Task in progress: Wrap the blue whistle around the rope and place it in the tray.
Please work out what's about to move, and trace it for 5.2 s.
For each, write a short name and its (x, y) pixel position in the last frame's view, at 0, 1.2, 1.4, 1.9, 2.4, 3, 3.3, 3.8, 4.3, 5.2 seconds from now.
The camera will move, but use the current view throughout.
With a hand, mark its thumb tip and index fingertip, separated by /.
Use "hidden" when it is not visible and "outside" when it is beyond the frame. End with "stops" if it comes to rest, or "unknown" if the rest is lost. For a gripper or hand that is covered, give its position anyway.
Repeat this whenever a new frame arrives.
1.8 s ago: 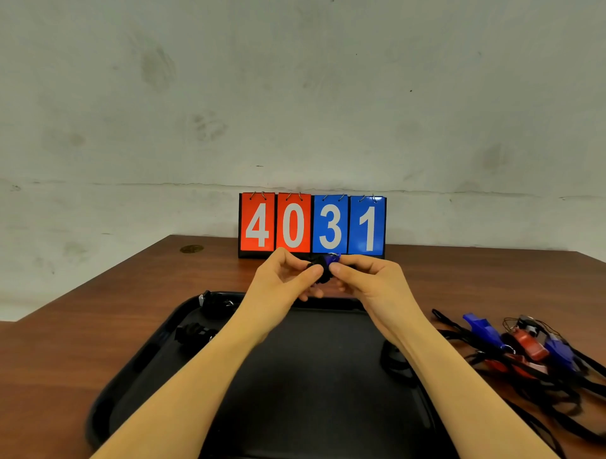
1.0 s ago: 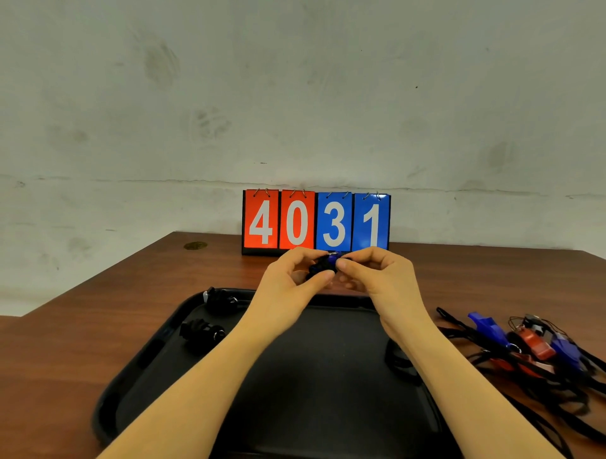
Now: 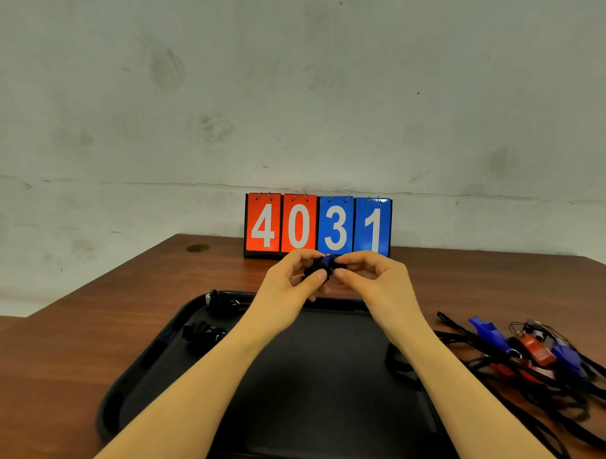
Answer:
blue whistle with black lanyard: (324, 266) (317, 278) (316, 279) (316, 280) (316, 282) (327, 290) (324, 285) (323, 285) (316, 278) (315, 263)
left hand: (324, 271)/(326, 253) (331, 277)/(332, 261) (330, 277)/(330, 262) (338, 280)/(330, 268) (335, 286)/(329, 271) (340, 299)/(343, 273) (338, 291)/(336, 268) (335, 292)/(333, 267) (332, 286)/(317, 258) (326, 268)/(323, 249)
right hand: (336, 270)/(335, 257) (334, 270)/(332, 261) (332, 273)/(325, 260) (333, 272)/(334, 274) (336, 283)/(331, 277) (337, 298)/(342, 292) (338, 287)/(339, 282) (337, 291)/(338, 284) (335, 278)/(330, 263) (330, 259)/(331, 262)

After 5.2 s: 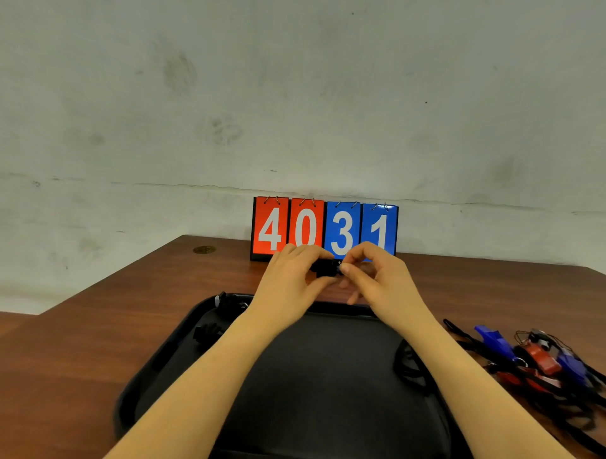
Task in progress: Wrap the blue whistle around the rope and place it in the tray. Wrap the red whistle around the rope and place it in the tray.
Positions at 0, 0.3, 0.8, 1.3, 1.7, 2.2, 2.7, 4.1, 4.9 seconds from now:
blue whistle with black lanyard: (326, 268) (316, 269) (233, 350) (191, 381) (193, 384) (180, 384) stops
red whistle with black lanyard: hidden hidden (462, 409) (462, 409) (462, 409) hidden hidden (533, 452) (474, 413)
left hand: (337, 273)/(335, 255) (327, 275)/(327, 253) (237, 372)/(238, 344) (192, 405)/(193, 373) (204, 380)/(209, 335) (339, 352)/(343, 339) (426, 373)/(422, 353) (459, 347)/(446, 315) (421, 256)/(422, 260)
right hand: (342, 265)/(343, 268) (332, 263)/(332, 265) (250, 354)/(252, 356) (204, 383)/(203, 391) (222, 372)/(218, 367) (378, 350)/(368, 353) (449, 371)/(433, 353) (465, 295)/(457, 282) (410, 325)/(408, 329)

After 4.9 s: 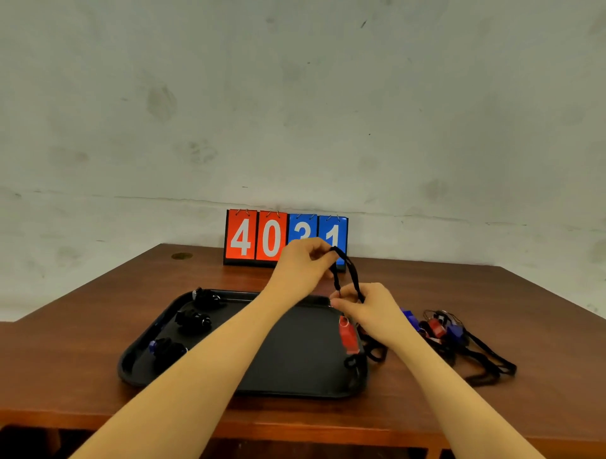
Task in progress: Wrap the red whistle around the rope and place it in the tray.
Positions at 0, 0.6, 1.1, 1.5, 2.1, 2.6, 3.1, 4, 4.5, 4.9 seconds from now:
red whistle with black lanyard: (348, 336) (299, 272) (297, 261) (295, 258) (294, 252) (290, 253) (292, 259) (306, 290) (312, 283) (300, 261)
left hand: (336, 251)/(338, 253) (317, 283)/(313, 259) (303, 266)/(301, 253) (294, 262)/(295, 249) (287, 259)/(292, 244) (283, 260)/(286, 255) (288, 264)/(286, 260) (301, 287)/(304, 279) (302, 285)/(305, 275) (290, 268)/(289, 261)
right hand: (331, 298)/(331, 302) (325, 247)/(315, 250) (323, 259)/(321, 268) (317, 272)/(305, 261) (295, 279)/(292, 273) (332, 259)/(326, 248) (290, 280)/(282, 272) (309, 270)/(307, 266) (310, 270)/(309, 268) (296, 277)/(293, 278)

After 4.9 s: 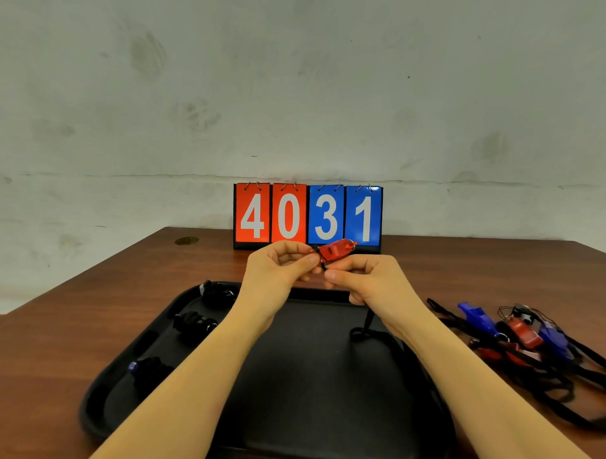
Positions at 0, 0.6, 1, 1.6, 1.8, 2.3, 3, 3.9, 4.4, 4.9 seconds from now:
red whistle with black lanyard: (334, 251) (319, 255) (333, 272) (338, 279) (344, 280) (337, 250) (318, 254) (352, 281) (327, 252) (315, 263)
left hand: (316, 258)/(315, 248) (311, 257)/(308, 243) (323, 269)/(326, 257) (327, 277)/(328, 266) (327, 277)/(332, 265) (317, 257)/(318, 244) (303, 250)/(301, 238) (330, 275)/(339, 263) (306, 254)/(305, 245) (300, 257)/(303, 248)
right hand: (325, 270)/(322, 271) (329, 263)/(326, 258) (337, 257)/(332, 256) (337, 262)/(336, 257) (346, 254)/(339, 255) (333, 269)/(324, 270) (333, 263)/(328, 260) (352, 257)/(345, 249) (324, 279)/(316, 278) (323, 273)/(316, 272)

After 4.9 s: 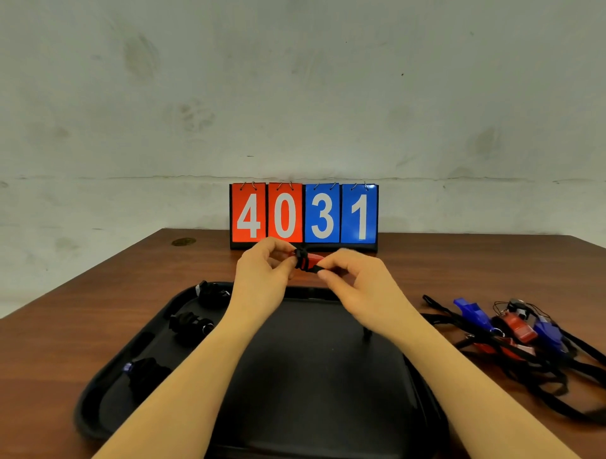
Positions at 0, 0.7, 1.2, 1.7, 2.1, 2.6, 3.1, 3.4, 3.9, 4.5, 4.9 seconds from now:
red whistle with black lanyard: (310, 261) (333, 274) (328, 254) (309, 251) (315, 260) (331, 268) (327, 251) (321, 247) (324, 258) (318, 262) (316, 264)
left hand: (294, 255)/(297, 246) (315, 265)/(321, 254) (308, 259)/(309, 248) (291, 250)/(290, 243) (301, 256)/(303, 248) (312, 264)/(317, 253) (309, 257)/(310, 246) (305, 254)/(304, 242) (318, 261)/(317, 241) (325, 267)/(323, 247) (323, 269)/(325, 244)
right hand: (317, 271)/(310, 270) (340, 257)/(336, 251) (333, 264)/(327, 272) (314, 276)/(307, 281) (330, 261)/(321, 251) (342, 251)/(337, 244) (341, 251)/(332, 244) (334, 252)/(326, 241) (334, 259)/(327, 247) (336, 259)/(330, 253) (332, 259)/(335, 256)

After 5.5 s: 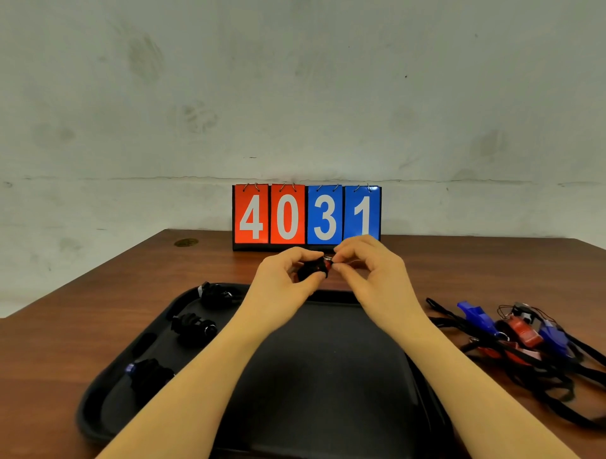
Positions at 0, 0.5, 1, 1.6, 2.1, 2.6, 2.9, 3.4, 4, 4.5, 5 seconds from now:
red whistle with black lanyard: (314, 269) (313, 275) (316, 284) (320, 282) (312, 273) (315, 275) (312, 278) (315, 282) (310, 271) stops
left hand: (323, 272)/(328, 250) (324, 281)/(328, 260) (331, 290)/(333, 270) (332, 283)/(339, 267) (322, 270)/(322, 257) (319, 264)/(322, 254) (314, 263)/(317, 259) (323, 270)/(321, 261) (325, 273)/(316, 255) (325, 271)/(316, 253) (320, 279)/(319, 254)
right hand: (335, 264)/(330, 260) (331, 275)/(329, 267) (332, 284)/(330, 282) (336, 286)/(339, 279) (330, 273)/(328, 270) (325, 274)/(321, 259) (324, 273)/(318, 266) (325, 278)/(327, 274) (324, 273)/(326, 269) (325, 269)/(322, 276) (316, 275)/(324, 287)

